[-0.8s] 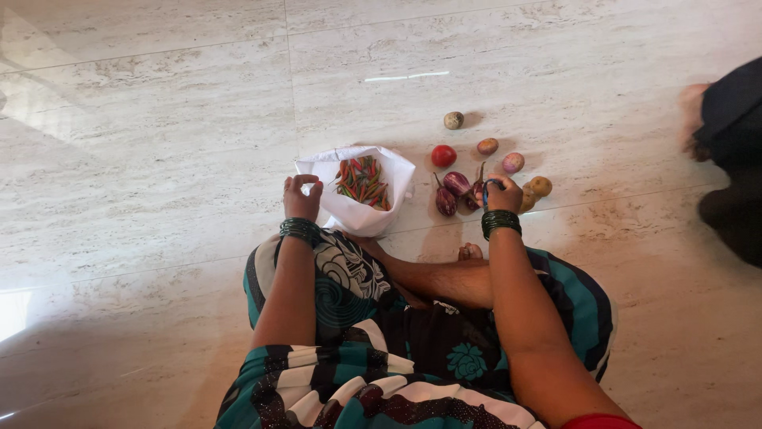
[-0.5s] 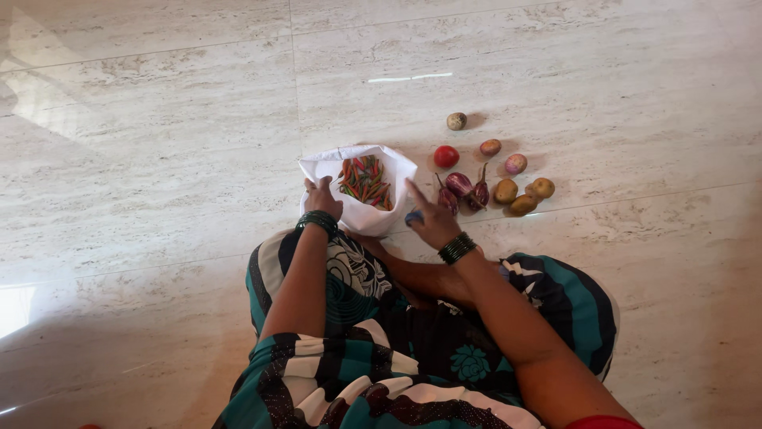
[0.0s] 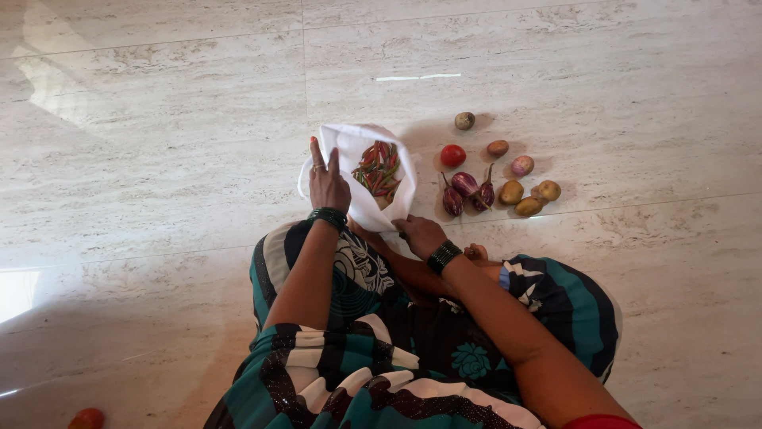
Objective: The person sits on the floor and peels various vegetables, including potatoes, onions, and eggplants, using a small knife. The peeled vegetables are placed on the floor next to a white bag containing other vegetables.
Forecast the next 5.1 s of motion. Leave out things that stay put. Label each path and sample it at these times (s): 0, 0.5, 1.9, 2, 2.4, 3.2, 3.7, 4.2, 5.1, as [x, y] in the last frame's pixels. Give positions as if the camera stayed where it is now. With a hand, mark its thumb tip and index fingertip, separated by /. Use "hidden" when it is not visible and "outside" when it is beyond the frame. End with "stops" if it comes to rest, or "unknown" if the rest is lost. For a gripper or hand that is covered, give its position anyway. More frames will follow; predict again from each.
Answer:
small blue cloth: [402, 235] hidden [443, 205] [428, 213] [411, 213] [416, 218] [423, 219] [415, 218] [422, 217]
left hand: [331, 179]/[333, 151] [387, 217]/[372, 207] [397, 207]/[401, 202] [397, 206]/[402, 206] [396, 209]/[400, 207] [402, 207]/[405, 210] [414, 227]/[404, 209] [398, 209]/[404, 212] [400, 209]/[406, 219]
right hand: [404, 235]/[395, 225] [405, 240]/[389, 219] [444, 204]/[442, 189] [428, 215]/[426, 200] [413, 220]/[412, 197] [418, 224]/[415, 202] [426, 214]/[417, 205] [416, 221]/[411, 201] [424, 218]/[416, 202]

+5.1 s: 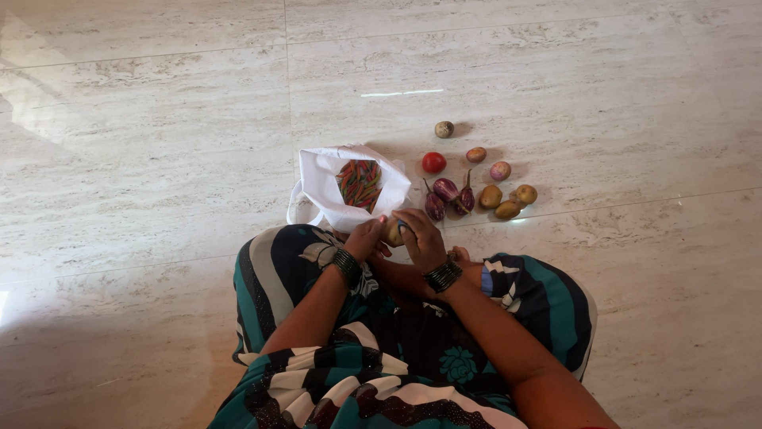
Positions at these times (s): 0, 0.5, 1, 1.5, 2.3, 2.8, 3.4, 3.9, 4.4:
yellow-brown potato: [394, 231] [399, 226] [394, 231] [398, 223] [386, 225] [393, 232] [425, 204] hidden hidden
small blue cloth: [404, 226] [415, 230] [406, 226] [418, 231] [395, 232] [409, 239] [440, 219] hidden hidden
left hand: [383, 220]/[389, 229] [393, 232]/[386, 213] [389, 227]/[386, 225] [392, 233]/[389, 211] [376, 213]/[385, 216] [397, 242]/[394, 218] [384, 220]/[378, 205] [324, 200]/[312, 188] [337, 205]/[323, 192]
right hand: [405, 228]/[398, 212] [414, 215]/[400, 210] [406, 224]/[398, 212] [420, 213]/[404, 211] [396, 234]/[392, 213] [409, 220]/[398, 223] [434, 204]/[441, 181] [528, 205]/[533, 215] [546, 198]/[540, 195]

